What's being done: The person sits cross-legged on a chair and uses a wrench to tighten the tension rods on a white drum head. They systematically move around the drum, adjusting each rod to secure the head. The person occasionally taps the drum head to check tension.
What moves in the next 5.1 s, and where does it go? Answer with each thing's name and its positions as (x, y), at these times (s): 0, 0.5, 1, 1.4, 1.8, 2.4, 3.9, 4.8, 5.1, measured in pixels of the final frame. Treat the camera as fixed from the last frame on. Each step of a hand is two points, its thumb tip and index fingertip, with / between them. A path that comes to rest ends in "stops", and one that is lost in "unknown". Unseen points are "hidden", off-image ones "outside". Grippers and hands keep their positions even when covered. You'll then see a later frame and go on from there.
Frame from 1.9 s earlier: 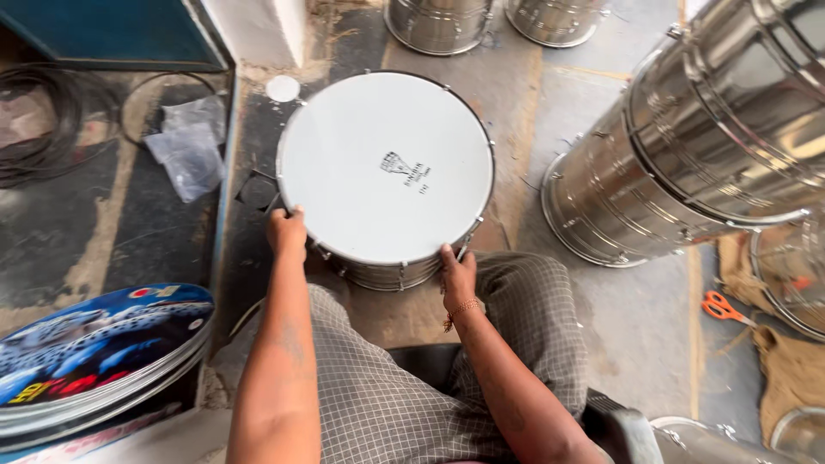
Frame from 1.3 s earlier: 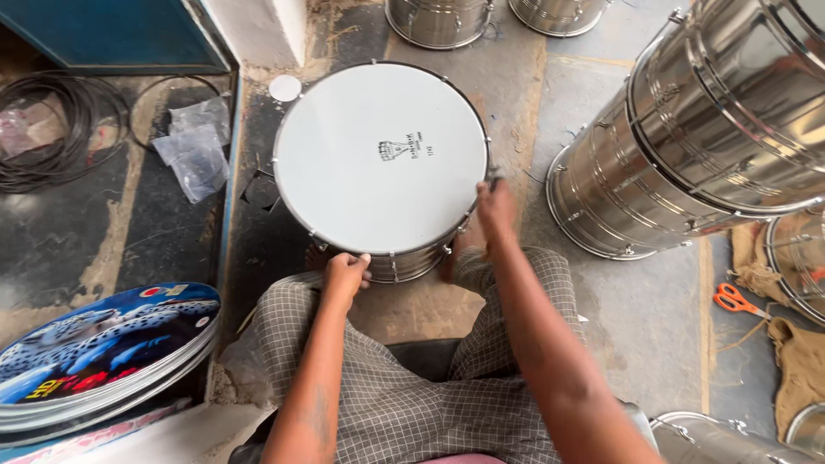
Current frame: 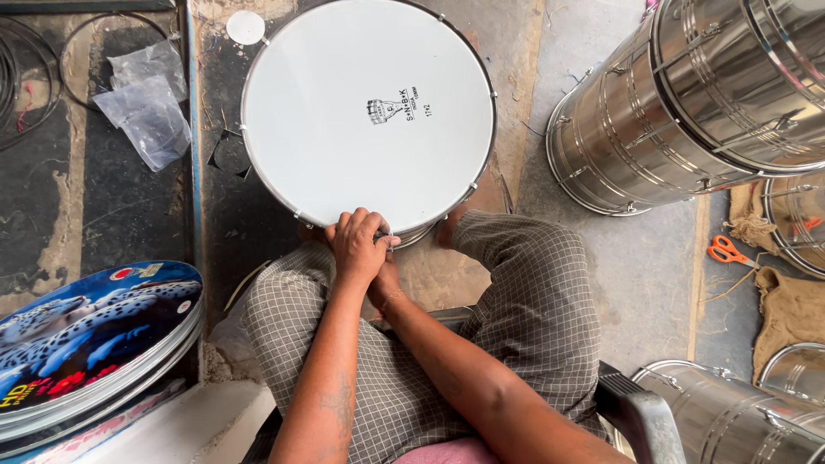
small metal wrench: hidden (404, 265) (409, 260) (412, 256) (412, 254) (411, 251) hidden (384, 292) (394, 280)
right hand: (366, 251)/(364, 250) (398, 273)/(398, 275) (366, 254)/(363, 253) (407, 269)/(409, 269) (365, 255)/(363, 256) (410, 264)/(411, 270) (369, 252)/(368, 250) (377, 265)/(376, 265) (378, 248)/(373, 253)

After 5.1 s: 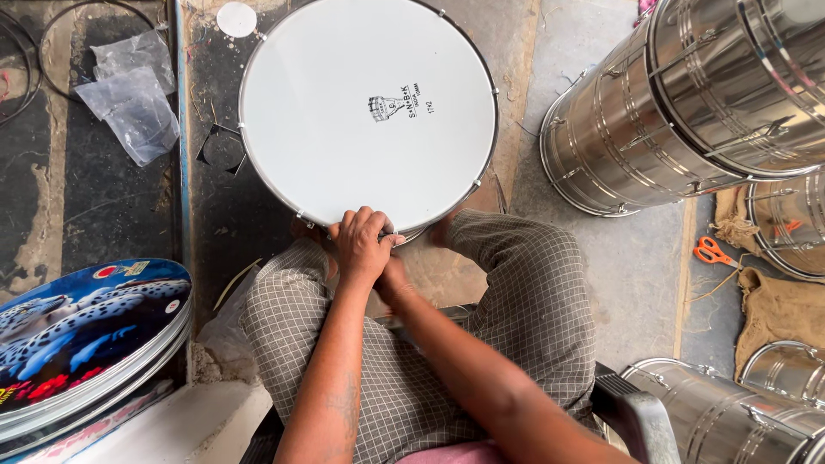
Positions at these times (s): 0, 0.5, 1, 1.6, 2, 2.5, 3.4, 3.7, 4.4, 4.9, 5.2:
steel drum with white head: (369, 120) (366, 126) (368, 121) (367, 122) (368, 124) (372, 124) (390, 129) (386, 139) (375, 137) stops
small metal wrench: (390, 284) (407, 265) (404, 267) (400, 269) (402, 258) (404, 245) (507, 171) (488, 163) (375, 271) (379, 267) (381, 266)
left hand: (403, 238)/(385, 233) (402, 240)/(384, 235) (405, 239)/(386, 234) (403, 239)/(385, 234) (405, 241)/(385, 236) (406, 237)/(389, 231) (322, 205)/(323, 215) (361, 227)/(345, 229) (394, 255)/(374, 244) stops
right hand: (373, 251)/(367, 256) (401, 278)/(403, 285) (370, 254)/(368, 255) (393, 282)/(394, 281) (361, 258)/(362, 255) (413, 246)/(415, 248) (486, 176)/(498, 177) (480, 177)/(480, 173) (358, 276)/(354, 276) (361, 266)/(361, 264) (358, 272)/(359, 269)

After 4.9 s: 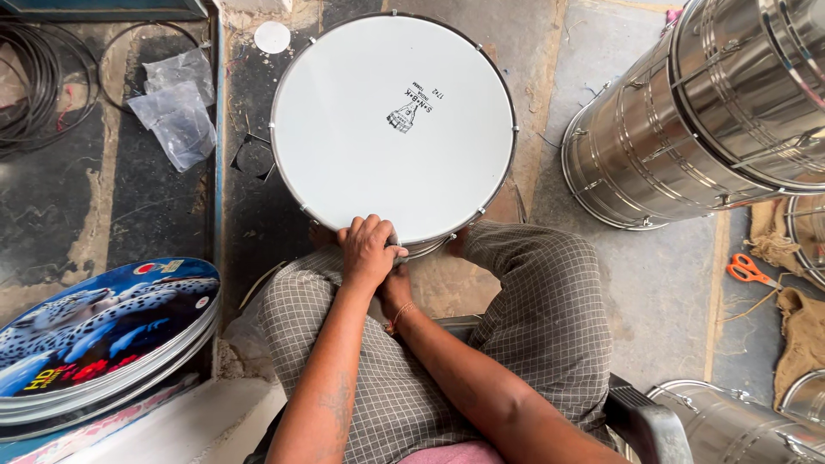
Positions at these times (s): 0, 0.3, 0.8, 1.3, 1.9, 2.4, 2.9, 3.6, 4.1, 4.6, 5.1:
small metal wrench: (394, 263) (396, 262) (399, 267) (401, 273) (416, 253) (394, 273) hidden hidden hidden hidden (427, 258)
right hand: (377, 261)/(377, 259) (374, 266)/(376, 264) (400, 258)/(399, 264) (394, 282)/(392, 280) (407, 257)/(410, 264) (387, 275)/(381, 276) (407, 267)/(407, 272) (376, 266)/(375, 266) (379, 264)/(371, 265) (390, 263)/(382, 264) (421, 277)/(425, 273)

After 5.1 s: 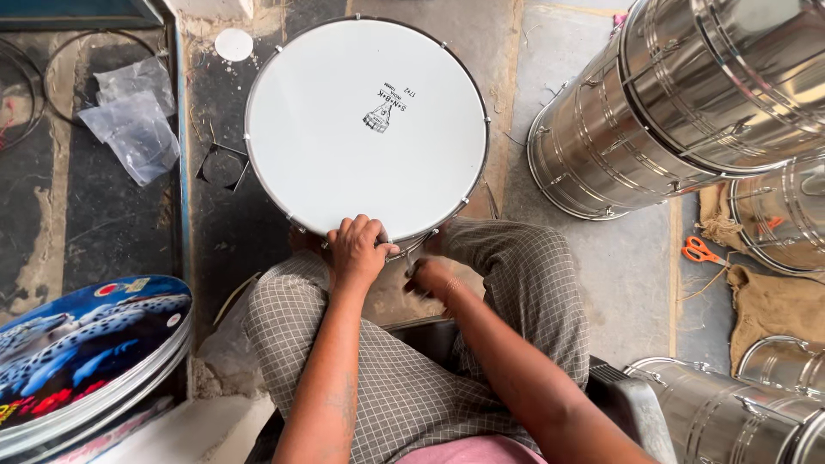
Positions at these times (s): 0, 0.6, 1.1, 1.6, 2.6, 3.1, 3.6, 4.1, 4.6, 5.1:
steel drum with white head: (367, 134) (369, 137) (369, 133) (371, 132) (384, 151) (386, 150) (376, 139) (374, 138) (369, 135) (366, 135)
small metal wrench: (410, 264) (406, 260) (403, 257) (420, 253) (461, 243) (446, 247) (431, 250) (393, 267) (398, 266) (402, 265)
left hand: (398, 250)/(379, 241) (399, 249)/(380, 242) (399, 247)/(379, 240) (400, 246)/(382, 239) (291, 187)/(269, 191) (341, 222)/(335, 224) (389, 247)/(362, 203) (400, 253)/(382, 208) (401, 248)/(381, 240) (401, 244)/(382, 239)
right hand: (405, 283)/(409, 279) (372, 267)/(366, 266) (403, 270)/(405, 275) (364, 262)/(360, 261) (443, 244)/(448, 253) (479, 192)/(486, 191) (431, 259)/(428, 257) (382, 279)/(375, 279) (364, 278)/(366, 277) (395, 281)/(397, 284)

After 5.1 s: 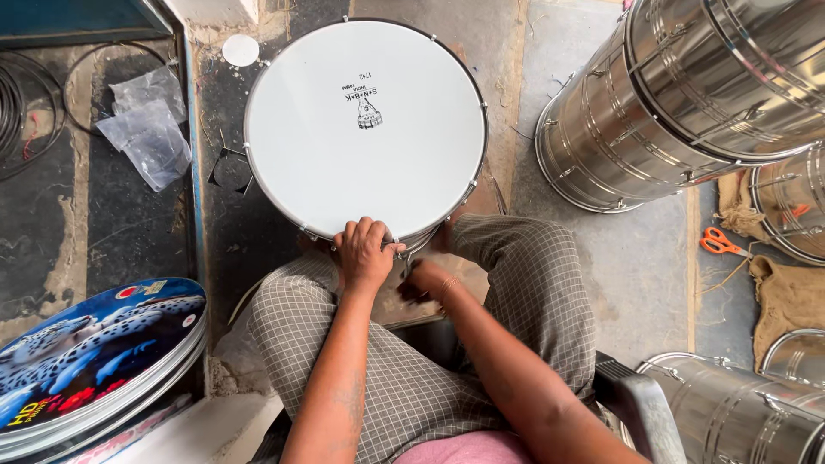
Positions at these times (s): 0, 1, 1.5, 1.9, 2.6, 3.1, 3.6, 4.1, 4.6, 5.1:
right hand: (400, 280)/(402, 284) (408, 275)/(406, 277) (376, 263)/(373, 264) (413, 263)/(415, 272) (385, 262)/(379, 264) (407, 276)/(405, 279) (374, 269)/(374, 266) (406, 277)/(408, 286) (370, 260)/(370, 258) (412, 273)/(418, 280)

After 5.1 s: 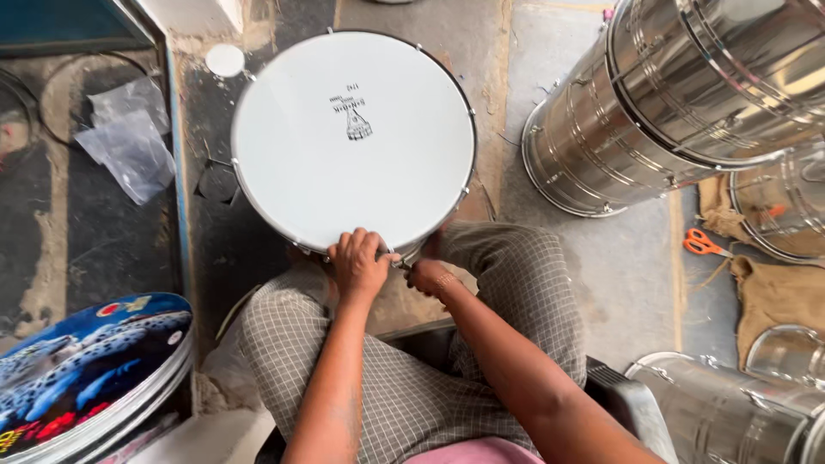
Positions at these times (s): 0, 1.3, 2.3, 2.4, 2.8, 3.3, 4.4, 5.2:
steel drum with white head: (353, 147) (357, 143) (362, 153) (360, 150) (359, 157) (369, 152) (326, 89) (337, 152)
small metal wrench: (404, 266) (458, 225) (411, 262) (405, 279) hidden hidden (450, 205) (468, 96)
left hand: (398, 255)/(378, 249) (286, 216)/(277, 221) (339, 238)/(330, 239) (349, 240)/(340, 238) (413, 254)/(388, 216) (427, 258)/(410, 211) (341, 62)/(315, 52) (220, 133)/(201, 147)
right hand: (404, 280)/(410, 287) (442, 226)/(444, 237) (412, 268)/(408, 269) (404, 284)/(400, 283) (415, 303)/(415, 307) (416, 309)/(413, 307) (430, 203)/(434, 206) (455, 118)/(465, 115)

